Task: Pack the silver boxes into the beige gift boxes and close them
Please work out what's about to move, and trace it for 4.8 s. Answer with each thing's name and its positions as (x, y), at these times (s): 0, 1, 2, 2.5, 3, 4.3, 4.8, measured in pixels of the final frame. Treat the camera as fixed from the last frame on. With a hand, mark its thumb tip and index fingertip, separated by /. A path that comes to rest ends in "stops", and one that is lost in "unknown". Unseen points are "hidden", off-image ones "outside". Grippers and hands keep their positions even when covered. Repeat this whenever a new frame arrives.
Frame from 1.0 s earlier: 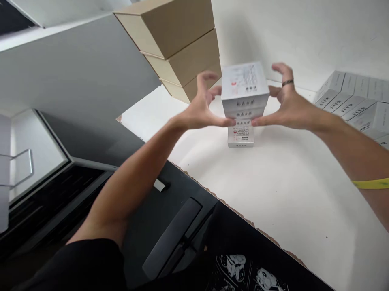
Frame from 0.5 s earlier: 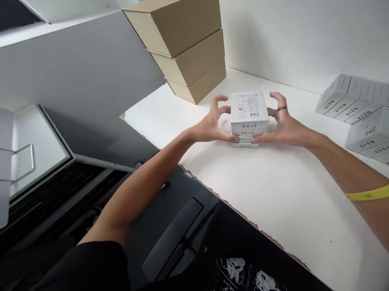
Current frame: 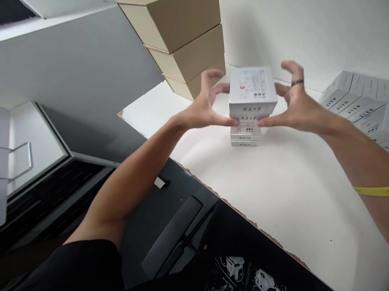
silver box: (252, 90) (247, 107) (248, 106) (250, 103) (249, 108) (244, 106) (243, 106)
silver box: (251, 116) (246, 130) (246, 130) (246, 130) (248, 128) (243, 125) (243, 125)
right hand: (255, 129)/(272, 61) (250, 132)/(266, 70) (255, 131)/(272, 66) (256, 129)/(275, 59) (253, 142)/(267, 83) (251, 139)/(272, 86) (250, 132)/(272, 78)

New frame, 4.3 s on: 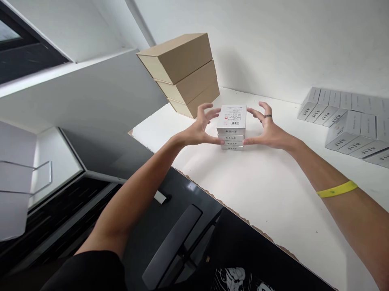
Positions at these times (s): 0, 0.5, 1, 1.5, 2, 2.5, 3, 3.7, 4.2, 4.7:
silver box: (367, 137) (367, 137) (367, 137) (382, 134) (385, 138) (384, 135) (373, 166) (368, 166) (364, 165) (366, 168)
silver box: (353, 134) (353, 134) (353, 134) (362, 128) (361, 130) (362, 129) (342, 142) (346, 133) (355, 130) (369, 138)
silver box: (343, 132) (343, 132) (343, 132) (349, 120) (348, 124) (353, 123) (330, 139) (331, 131) (343, 126) (337, 130)
silver box: (334, 130) (334, 130) (334, 130) (337, 116) (340, 119) (344, 117) (321, 134) (322, 125) (320, 127) (317, 128)
right hand: (239, 145)/(253, 102) (237, 139)/(252, 96) (312, 158)/(327, 131) (365, 168)/(382, 151) (377, 169)/outside (376, 173)/outside (347, 178)/(385, 153) (367, 174)/(372, 157) (357, 174)/(368, 156) (361, 174)/(371, 159)

